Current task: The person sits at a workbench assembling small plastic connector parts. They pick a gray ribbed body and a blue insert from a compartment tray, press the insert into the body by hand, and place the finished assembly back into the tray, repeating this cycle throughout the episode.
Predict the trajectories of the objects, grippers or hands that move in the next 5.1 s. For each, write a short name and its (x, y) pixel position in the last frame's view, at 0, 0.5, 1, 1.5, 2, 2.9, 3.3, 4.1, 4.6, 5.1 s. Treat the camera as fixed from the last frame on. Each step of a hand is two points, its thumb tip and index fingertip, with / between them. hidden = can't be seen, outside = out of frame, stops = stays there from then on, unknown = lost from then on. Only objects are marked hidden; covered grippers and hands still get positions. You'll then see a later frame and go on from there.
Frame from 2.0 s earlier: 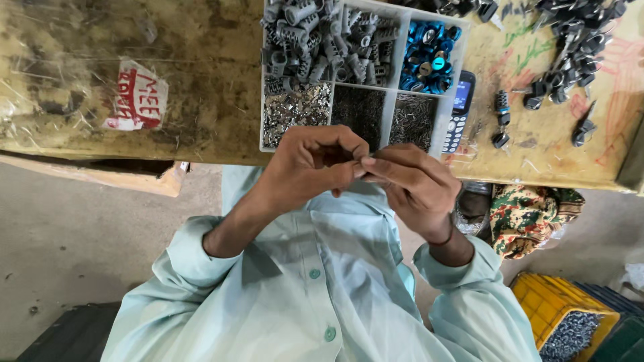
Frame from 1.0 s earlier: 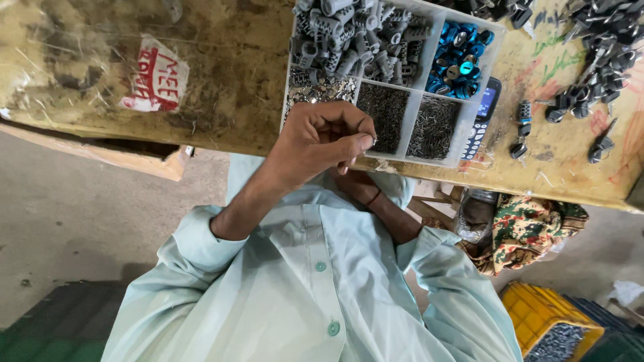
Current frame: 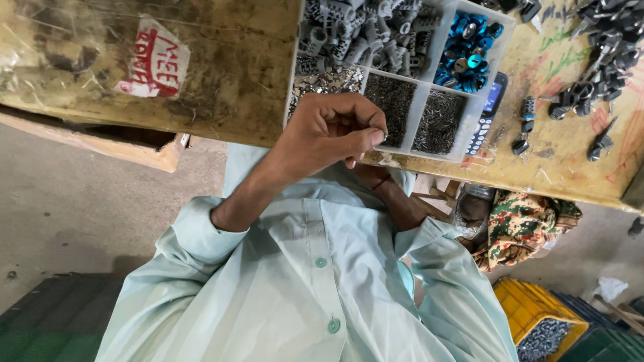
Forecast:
gray ribbed body: hidden hidden hidden hidden (394, 118) (392, 146) (392, 149) (382, 151) (394, 143) (394, 151)
blue cap insert: hidden hidden hidden hidden hidden hidden hidden hidden (416, 135) (404, 151)
tiny metal plate: (384, 136) (377, 133) (377, 118) (379, 125) (388, 124) (386, 143) hidden hidden hidden hidden
left hand: (375, 136)/(378, 136) (368, 132)/(371, 133) (369, 118)/(369, 120) (371, 125)/(373, 125) (380, 124)/(380, 129) (380, 146)/(373, 145) (379, 150)/(371, 152) (377, 157)/(379, 143) (364, 163)/(391, 150) (373, 171)/(384, 164)
right hand: (326, 133)/(334, 129) (345, 230)/(347, 220) (433, 81)/(437, 70) (391, 45)/(402, 29) (394, 130)/(402, 100) (399, 145)/(401, 129) (400, 146)/(402, 133) (422, 121)/(424, 101) (431, 137)/(425, 119) (414, 158)/(411, 142)

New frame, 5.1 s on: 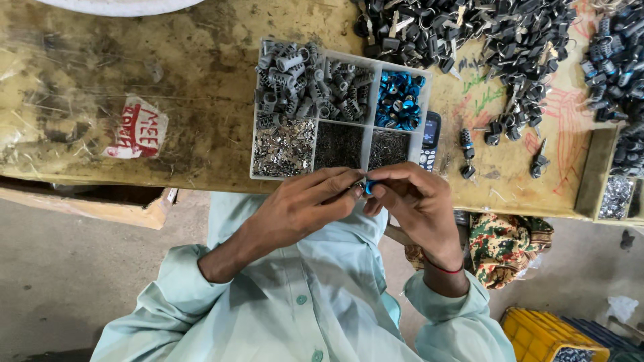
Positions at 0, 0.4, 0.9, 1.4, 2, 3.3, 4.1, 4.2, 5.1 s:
black key pair with lock cylinder: (468, 152) (468, 152) (468, 152) (394, 171) (384, 242) hidden hidden hidden hidden
gray ribbed body: (357, 187) (350, 200) (347, 204) (354, 197) hidden hidden hidden hidden hidden
blue cap insert: (368, 187) (357, 202) (356, 205) (362, 198) hidden hidden hidden hidden hidden
left hand: (343, 208)/(350, 199) (345, 210)/(360, 186) (350, 211)/(361, 191) (351, 204)/(361, 184) (349, 217)/(347, 217) (331, 170)/(333, 165) (339, 190)/(338, 180) (339, 194)/(339, 187) (334, 175)/(333, 171)
right hand: (379, 192)/(373, 178) (365, 201)/(368, 180) (465, 177)/(482, 170) (388, 195)/(418, 191) (383, 271)/(367, 221) (350, 174)/(345, 173) (351, 183)/(365, 168) (353, 187)/(354, 172) (397, 156)/(397, 149)

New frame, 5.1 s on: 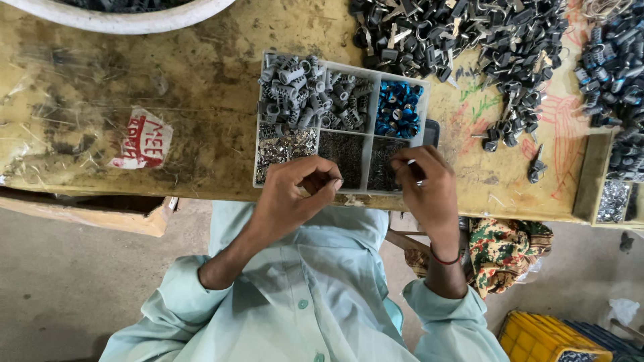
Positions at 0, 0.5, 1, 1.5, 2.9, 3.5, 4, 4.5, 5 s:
gray ribbed body: hidden hidden hidden hidden (308, 140) (355, 188) (353, 195) (359, 192) (361, 192)
left hand: (337, 183)/(336, 179) (352, 196)/(357, 195) (352, 202)/(355, 196) (352, 205)/(354, 199) (347, 228)/(345, 220) (339, 191)/(336, 191) (342, 198)/(335, 202) (346, 202)/(348, 188) (336, 211)/(354, 199)
right hand: (399, 164)/(399, 157) (364, 203)/(368, 199) (366, 206)/(367, 201) (363, 208)/(367, 201) (313, 156)/(317, 136) (356, 190)/(355, 169) (365, 194)/(353, 181) (378, 184)/(375, 169) (389, 193)/(378, 179)

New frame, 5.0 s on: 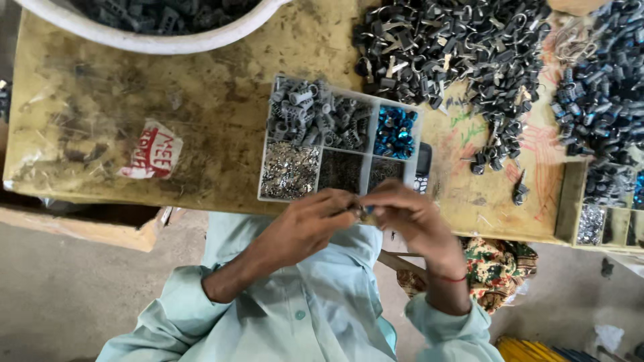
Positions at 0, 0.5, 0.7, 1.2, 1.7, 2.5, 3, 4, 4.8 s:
gray ribbed body: (355, 210) (348, 205) (345, 203) (337, 197) (327, 185) (325, 186) (340, 207) hidden (425, 198)
blue cap insert: (368, 209) (359, 205) (356, 203) (345, 198) (335, 187) (333, 188) (348, 207) hidden (428, 191)
black key pair on ring: hidden hidden hidden hidden (472, 175) (474, 170) (375, 209) hidden (442, 186)
left hand: (330, 229)/(349, 217) (332, 236)/(357, 213) (337, 240)/(364, 215) (341, 207)/(349, 192) (332, 195)/(341, 180) (331, 195)/(338, 182) (340, 216)/(350, 198) (283, 179)/(279, 170) (284, 184)/(286, 174)
right hand: (381, 212)/(371, 199) (358, 215)/(363, 199) (360, 220)/(365, 201) (477, 164)/(503, 158) (462, 170)/(474, 169) (479, 162)/(480, 158) (368, 212)/(374, 198) (428, 176)/(442, 151) (334, 189)/(337, 181)

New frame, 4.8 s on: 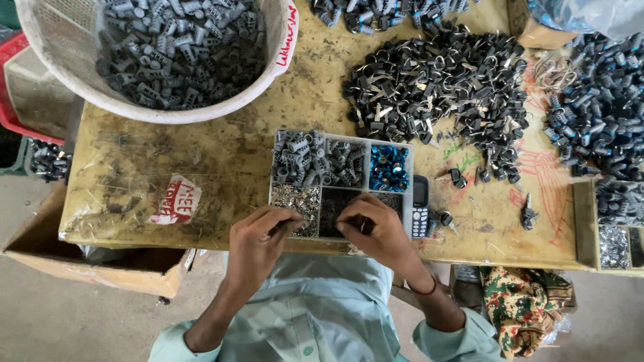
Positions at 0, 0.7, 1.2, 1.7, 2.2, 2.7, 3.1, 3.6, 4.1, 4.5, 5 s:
left hand: (294, 224)/(296, 215) (336, 232)/(341, 223) (338, 245)/(341, 233) (339, 253)/(339, 245) (334, 237)/(335, 232) (334, 237)/(334, 233) (343, 226)/(346, 223) (343, 238)/(347, 234) (344, 247)/(347, 243) (341, 246)/(343, 244) (333, 237)/(335, 237)
right hand: (341, 226)/(343, 219) (351, 236)/(351, 234) (353, 246)/(357, 236) (351, 249)/(353, 225) (387, 227)/(391, 210) (392, 215)/(394, 209) (357, 230)/(367, 226) (358, 239)/(361, 242) (358, 247)/(354, 239) (351, 249)/(349, 228) (372, 197)/(376, 186)

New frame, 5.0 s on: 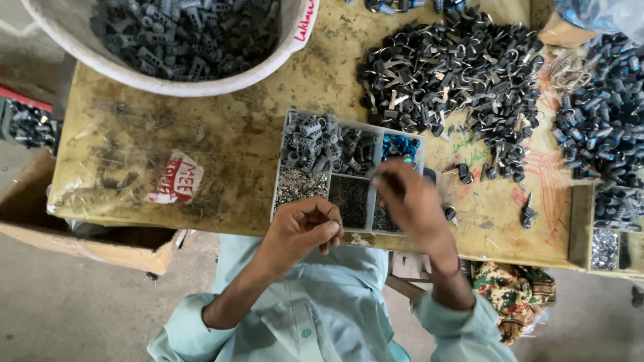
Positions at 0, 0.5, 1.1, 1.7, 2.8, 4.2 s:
gray ribbed body: (433, 224) (433, 224) (433, 224) (433, 224) (433, 224) (385, 211)
black key pair on ring: (449, 213) (449, 213) (449, 213) (449, 213) (449, 213) (394, 237)
gray ribbed body: hidden (360, 228) (356, 231) (352, 227) (347, 238) (352, 246)
left hand: (334, 225)/(336, 225) (348, 233)/(344, 233) (346, 232)/(340, 234) (345, 225)/(340, 220) (333, 255)/(342, 241) (351, 252)/(361, 234)
right hand: (375, 186)/(380, 175) (373, 229)/(361, 213) (366, 231)/(359, 216) (363, 237)/(360, 222) (363, 242)/(365, 227) (383, 246)/(413, 245)

